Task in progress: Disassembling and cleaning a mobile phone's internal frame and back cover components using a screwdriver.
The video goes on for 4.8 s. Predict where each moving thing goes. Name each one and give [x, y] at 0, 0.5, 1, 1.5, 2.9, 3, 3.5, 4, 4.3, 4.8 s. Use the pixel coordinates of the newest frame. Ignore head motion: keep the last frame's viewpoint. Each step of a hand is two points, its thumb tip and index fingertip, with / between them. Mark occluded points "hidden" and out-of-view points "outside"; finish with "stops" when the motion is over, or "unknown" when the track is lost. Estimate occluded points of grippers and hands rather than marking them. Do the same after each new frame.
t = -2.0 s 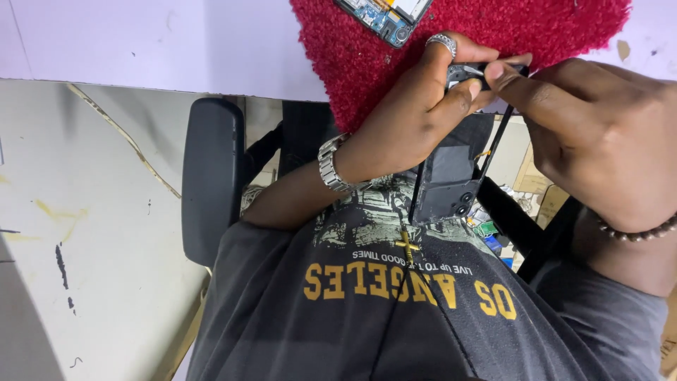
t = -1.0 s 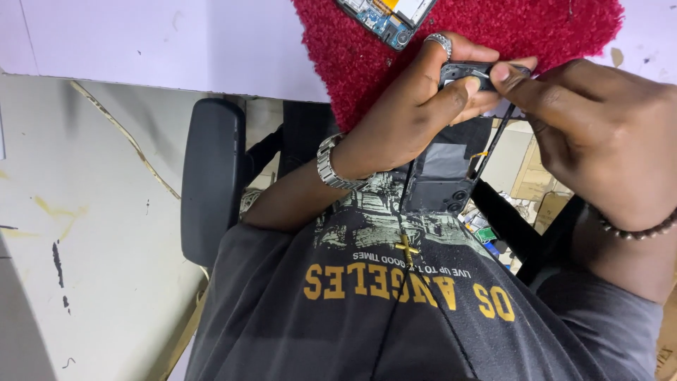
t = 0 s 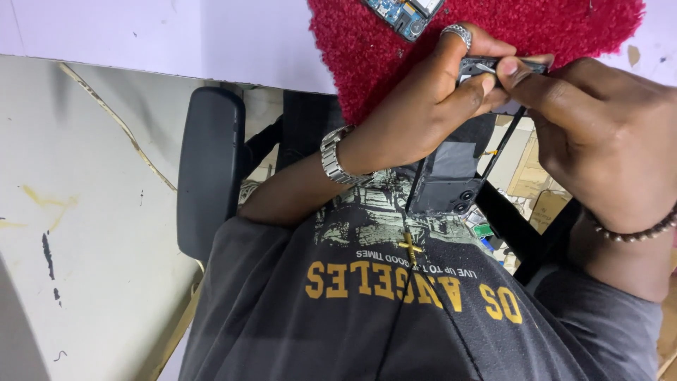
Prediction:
black phone inner frame: [474, 135] [471, 134] [474, 133] [470, 138] [454, 112] [458, 110] [476, 111] [471, 116] stops
small black-handled screwdriver: [529, 88] [547, 97] [532, 83] hidden [587, 40] [586, 39] outside [629, 59] [597, 71] [555, 87]
left hand: [494, 80]/[511, 60] [499, 78]/[518, 57] [494, 78]/[512, 60] [499, 78]/[505, 63] [497, 118]/[515, 51] [492, 111]/[506, 46] [480, 74]/[505, 42] [478, 91]/[498, 31] [480, 93]/[486, 27] [491, 89]/[501, 32]
right hand: [525, 78]/[508, 77] [547, 88]/[530, 64] [523, 73]/[512, 62] [526, 79]/[499, 66] [548, 16]/[551, 29] [548, 13]/[552, 31] [618, 27]/[612, 23] outside outside [553, 82]/[534, 52]

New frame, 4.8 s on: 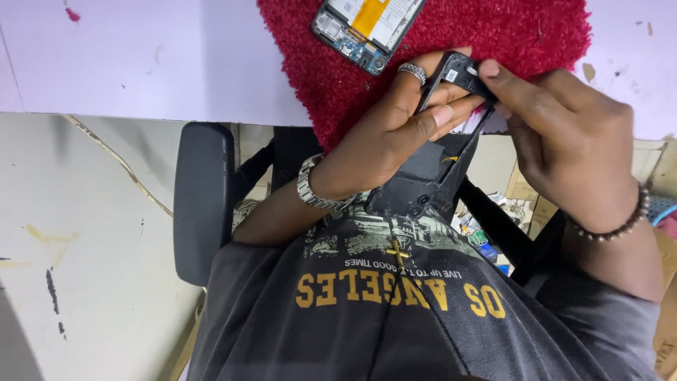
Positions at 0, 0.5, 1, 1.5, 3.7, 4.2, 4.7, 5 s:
black phone inner frame: [436, 133] [437, 129] [439, 131] [435, 131] [444, 144] [418, 128] [400, 62] [373, 72]
small black-handled screwdriver: [513, 101] [516, 96] [516, 95] [515, 94] hidden [641, 72] [569, 107] [521, 120]
left hand: [447, 108]/[456, 53] [446, 102]/[467, 50] [453, 108]/[467, 55] [445, 104]/[461, 52] [451, 117]/[472, 60] [421, 88]/[484, 68] [479, 166]/[487, 53] [480, 148]/[503, 55]
right hand: [512, 95]/[489, 70] [515, 86]/[494, 66] [516, 85]/[485, 67] [515, 79]/[489, 59] unknown

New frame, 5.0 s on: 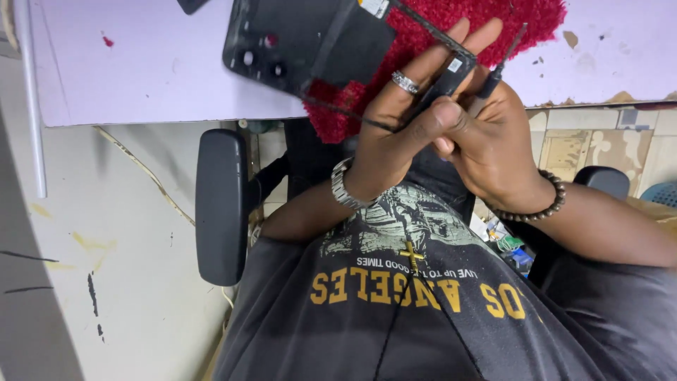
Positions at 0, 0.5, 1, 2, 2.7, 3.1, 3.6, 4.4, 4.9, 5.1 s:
black phone inner frame: [349, 55] [322, 52] [348, 50] [359, 44] [343, 56] [347, 63] [344, 52] [325, 55] [325, 53] [328, 47]
small black-handled screwdriver: [490, 84] [486, 69] [497, 56] [508, 47] [478, 72] [513, 60] [495, 54] [475, 103] [469, 99] [471, 98]
left hand: [452, 112]/[464, 26] [408, 81]/[430, 31] [412, 100]/[442, 52] [431, 103]/[423, 83] [404, 79]/[432, 26] [402, 81]/[431, 30] [405, 123]/[435, 30] [408, 86]/[413, 30] [410, 80]/[420, 30] [411, 80]/[425, 29]
right hand: [437, 104]/[441, 131] [483, 95]/[487, 54] [450, 93]/[456, 81] [452, 71]/[461, 80] [448, 97]/[453, 90] [459, 84]/[472, 67] [455, 84]/[455, 78] [471, 111]/[455, 81] [482, 114]/[450, 74] [477, 108]/[449, 75]

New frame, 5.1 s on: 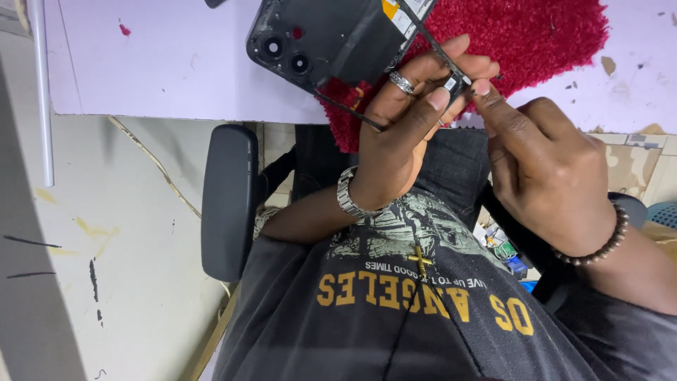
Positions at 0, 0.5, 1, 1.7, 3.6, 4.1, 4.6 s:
small black-handled screwdriver: [500, 116] hidden hidden [524, 103] hidden hidden hidden
left hand: [444, 97]/[463, 44] [444, 96]/[468, 44] [446, 98]/[471, 54] [443, 94]/[465, 46] [443, 102]/[474, 63] [441, 100]/[471, 70] [434, 89]/[446, 25]
right hand: [505, 127]/[480, 91] [498, 115]/[475, 82] [488, 110]/[468, 77] [524, 119]/[522, 79] unknown

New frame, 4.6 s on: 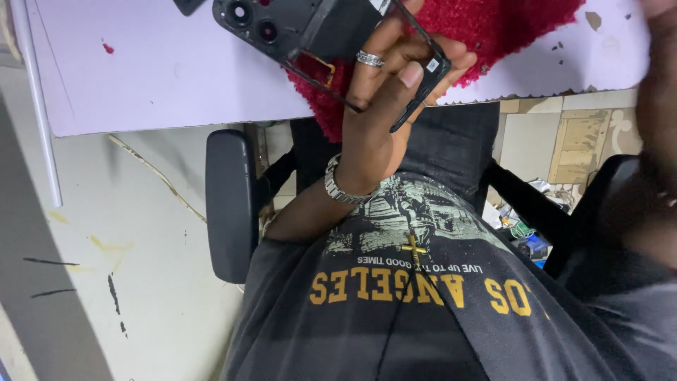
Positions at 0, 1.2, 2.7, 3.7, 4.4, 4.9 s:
black phone inner frame: [333, 37] [328, 79] [325, 75] [339, 75] stops
small black-handled screwdriver: hidden [465, 93] [455, 108] [489, 101] [446, 98] [505, 95]
left hand: [411, 73]/[415, 7] [303, 114]/[382, 36] [320, 104]/[406, 38] [331, 101]/[418, 40] [347, 105]/[417, 47] [340, 99]/[394, 49]
right hand: outside [482, 113]/[462, 72] [472, 125]/[433, 85] [485, 121]/[485, 61] [424, 60]/[430, 64] [461, 55]/[466, 51]

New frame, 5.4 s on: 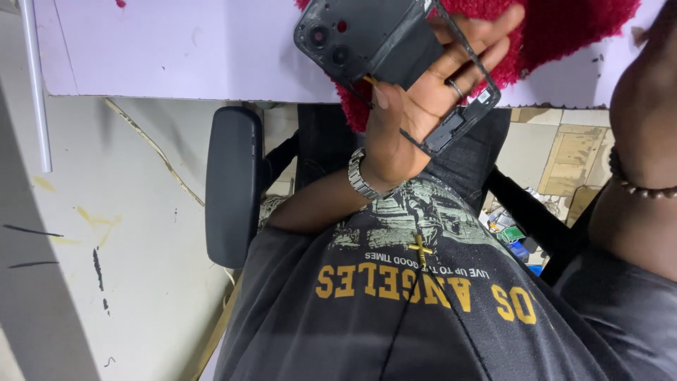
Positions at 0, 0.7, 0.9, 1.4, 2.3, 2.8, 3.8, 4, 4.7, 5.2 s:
black phone inner frame: [397, 66] [408, 76] [411, 75] [407, 70] [389, 71] [379, 69] [403, 80] [404, 77] [412, 77] [399, 77]
small black-handled screwdriver: [548, 99] [531, 95] [533, 93] [512, 97] [490, 96] [477, 84] [480, 77] [498, 83] [603, 71] [473, 88]
left hand: [384, 97]/[486, 36] [418, 77]/[445, 30] [411, 63]/[439, 26] [370, 66]/[422, 18] [304, 102]/[419, 23] [307, 84]/[422, 25] [341, 72]/[391, 25] [335, 78]/[381, 28] [338, 86]/[388, 52] [346, 117]/[434, 5]
right hand: outside/[653, 36] [482, 82]/[481, 77] [493, 94]/[527, 27] [519, 98]/[494, 66] [499, 96]/[473, 67] [489, 80]/[459, 48] [482, 72]/[462, 38] [500, 79]/[479, 42] [588, 80]/[597, 56] [448, 57]/[458, 48]

